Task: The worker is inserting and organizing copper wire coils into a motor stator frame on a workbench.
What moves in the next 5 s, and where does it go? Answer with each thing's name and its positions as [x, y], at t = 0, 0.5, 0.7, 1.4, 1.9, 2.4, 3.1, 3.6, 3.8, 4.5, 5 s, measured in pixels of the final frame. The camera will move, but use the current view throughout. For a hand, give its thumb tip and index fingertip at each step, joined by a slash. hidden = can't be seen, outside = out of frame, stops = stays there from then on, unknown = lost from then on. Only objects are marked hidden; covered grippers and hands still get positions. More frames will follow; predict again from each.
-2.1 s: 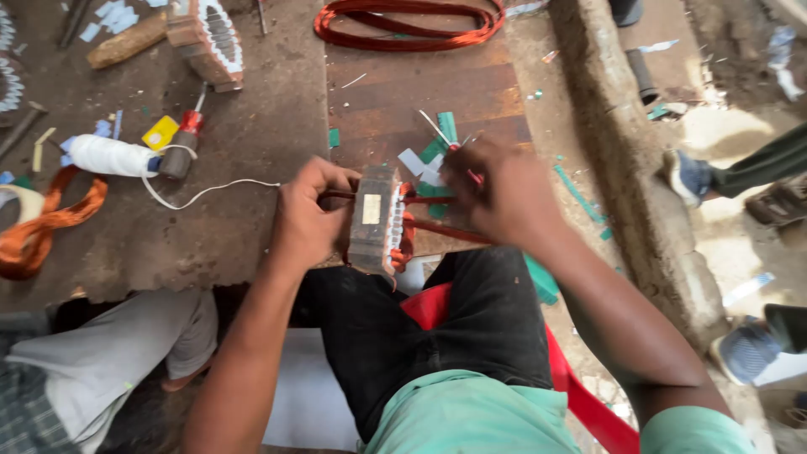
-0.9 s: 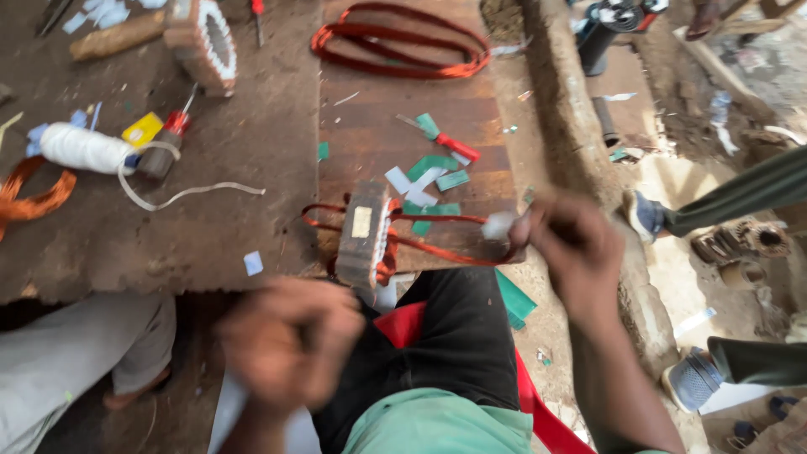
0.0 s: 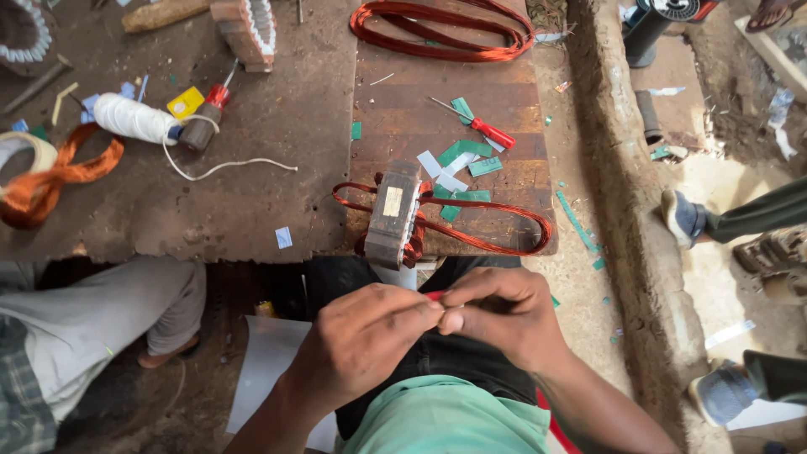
steel motor stator with label: [393, 214] [389, 207] [390, 208] [405, 200] [391, 212] [394, 219] [391, 189] [391, 189] [391, 189] [391, 189] [391, 224]
copper wire coil: [482, 228] [482, 228] [482, 228] [482, 228] [482, 228] [481, 245] [557, 261] [536, 245] [529, 239] [503, 219] [469, 227]
white insulation paper strip: [419, 246] [417, 201] hidden hidden hidden hidden hidden hidden hidden hidden hidden
left hand: [429, 325]/[434, 307] [399, 225]/[385, 182] [389, 205]/[385, 172] [395, 169]/[397, 151] [383, 226]/[381, 188] [386, 204]/[399, 176] [604, 255]/[592, 239] [601, 211]/[600, 206] [578, 207]/[572, 207] [481, 216]/[463, 214] [388, 235]/[401, 221]
right hand: [458, 312]/[456, 299] [426, 225]/[423, 202] [421, 228]/[415, 200] [416, 200]/[431, 172] [411, 216]/[424, 177] [552, 255]/[522, 247] [625, 244]/[605, 277] [415, 292]/[410, 258] [446, 258]/[447, 247] [453, 271]/[445, 256] [409, 248]/[408, 225]

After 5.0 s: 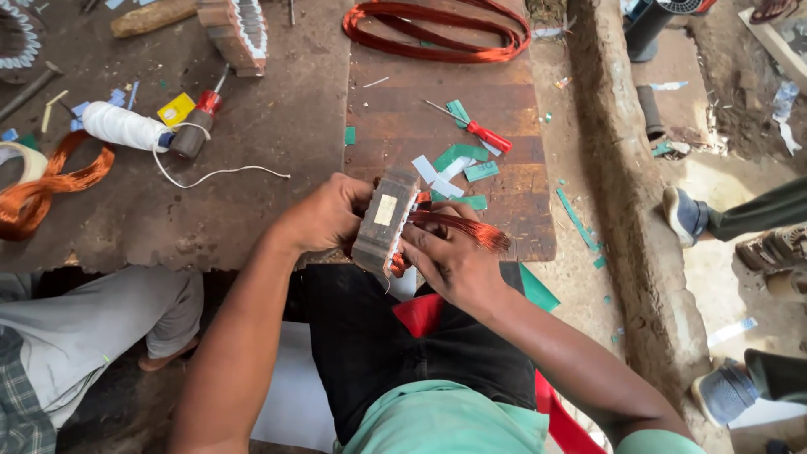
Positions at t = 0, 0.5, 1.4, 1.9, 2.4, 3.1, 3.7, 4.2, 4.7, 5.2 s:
copper wire coil: [464, 227] [466, 227] [463, 222] [458, 220] [455, 213] [456, 211] [442, 211] [458, 233] [444, 231] [436, 233]
left hand: [383, 234]/[396, 220] [376, 226]/[383, 216] [378, 229]/[387, 215] [374, 220]/[378, 201] [371, 218]/[363, 208] [368, 215]/[371, 204] [355, 223]/[369, 194] [381, 221]/[402, 222] [380, 219]/[400, 216] [372, 217]/[373, 193]
right hand: [403, 249]/[402, 225] [423, 250]/[416, 225] [420, 244]/[418, 226] [438, 265]/[420, 231] [442, 258]/[417, 241] [444, 251]/[420, 236] [455, 228]/[449, 140] [468, 251]/[466, 203] [469, 234]/[461, 207] [443, 233]/[425, 201]

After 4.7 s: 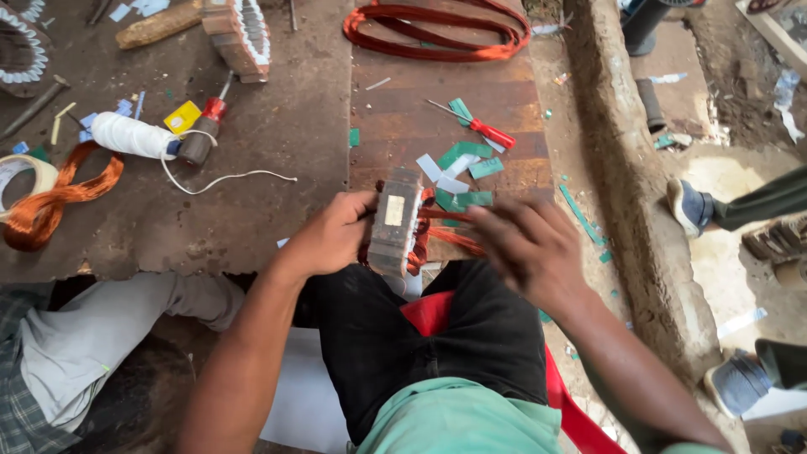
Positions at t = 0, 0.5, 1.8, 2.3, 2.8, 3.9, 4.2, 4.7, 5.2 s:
steel motor stator with label: [395, 222] [393, 220] [396, 224] [396, 225] [397, 225] [393, 221] [370, 224] [398, 222] [392, 221]
copper wire coil: [451, 228] [443, 230] [432, 223] [435, 224] [433, 226] [459, 222] [453, 195] [459, 212] [460, 193]
left hand: [387, 219]/[407, 215] [379, 216]/[380, 193] [374, 210]/[376, 194] [384, 202]/[395, 171] [385, 206]/[393, 170] [424, 206]/[405, 173] [403, 195]/[373, 173] [426, 199]/[417, 174] [417, 197]/[410, 174]
right hand: [477, 231]/[468, 204] [450, 230]/[432, 199] [430, 246]/[431, 205] [432, 242]/[435, 204] [433, 242]/[436, 206] [454, 280]/[475, 251] [537, 205]/[465, 195] [494, 180]/[462, 227] [489, 216]/[454, 221]

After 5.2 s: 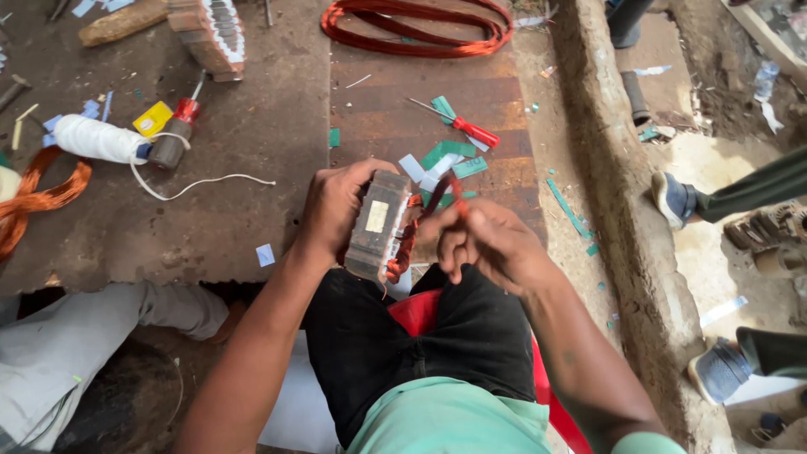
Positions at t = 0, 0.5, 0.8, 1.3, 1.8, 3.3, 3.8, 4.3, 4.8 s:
copper wire coil: [446, 197] [422, 215] [424, 212] [421, 209] [421, 208] [422, 204] [421, 205] [416, 213] [415, 211]
left hand: [402, 201]/[395, 178] [375, 237]/[385, 223] [377, 236]/[392, 227] [382, 232]/[388, 209] [377, 239]/[387, 218] [376, 238]/[389, 217] [366, 231]/[365, 219] [370, 230]/[364, 217] [376, 229]/[372, 212]
right hand: [475, 219]/[441, 225] [411, 264]/[409, 243] [414, 261]/[409, 238] [417, 248]/[412, 230] [417, 253]/[418, 241] [423, 248]/[417, 236] [422, 252]/[418, 240] [432, 260]/[409, 240] [430, 265]/[412, 237]

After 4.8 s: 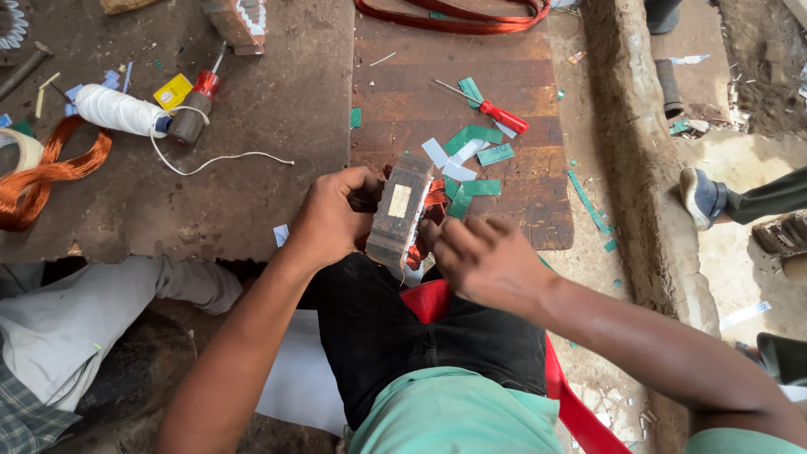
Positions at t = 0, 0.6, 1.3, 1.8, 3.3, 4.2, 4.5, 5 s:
white insulation paper strip: [459, 172] [459, 172] [459, 172] [459, 172] [502, 211] [434, 283] [442, 288] hidden
left hand: [391, 218]/[389, 200] [390, 218]/[381, 203] [374, 215]/[363, 205] [382, 213]/[366, 206] [328, 227]/[319, 215] [428, 300]/[429, 287] [427, 296]/[427, 278] [357, 186]/[359, 173]
right hand: [446, 258]/[429, 228] [444, 253]/[427, 230] [446, 252]/[423, 232] [443, 250]/[425, 232] [494, 261]/[515, 184] [447, 311]/[445, 291] [456, 299]/[455, 287] [446, 232]/[440, 218]

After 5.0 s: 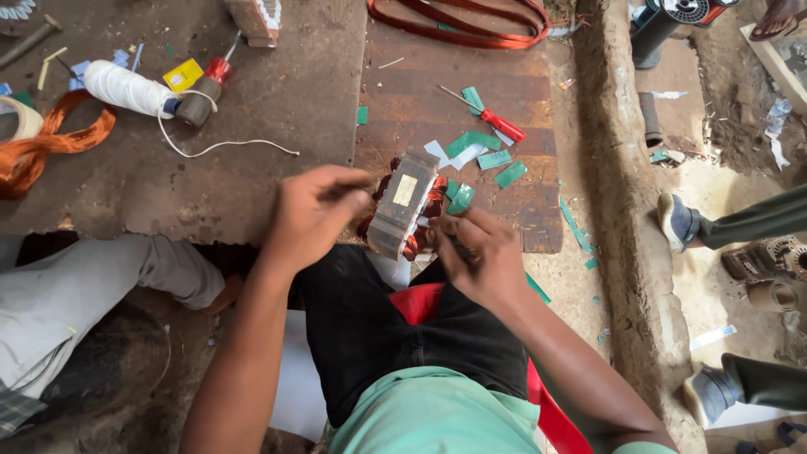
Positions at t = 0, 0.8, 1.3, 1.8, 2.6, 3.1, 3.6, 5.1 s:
steel motor stator with label: [402, 202] [399, 207] [397, 208] [393, 210] [401, 216] [401, 210] [400, 215] [392, 219]
left hand: [357, 183]/[360, 170] [381, 205]/[376, 202] [381, 201]/[375, 203] [378, 204]/[373, 200] [383, 205]/[381, 200] [380, 206]/[373, 197] [360, 224]/[367, 218] [384, 198]/[384, 159]
right hand: [441, 234]/[436, 219] [435, 237]/[428, 223] [426, 238]/[428, 222] [438, 250]/[417, 225] [452, 258]/[428, 239] [429, 215]/[443, 192] [427, 223]/[431, 201] [417, 206]/[429, 213]

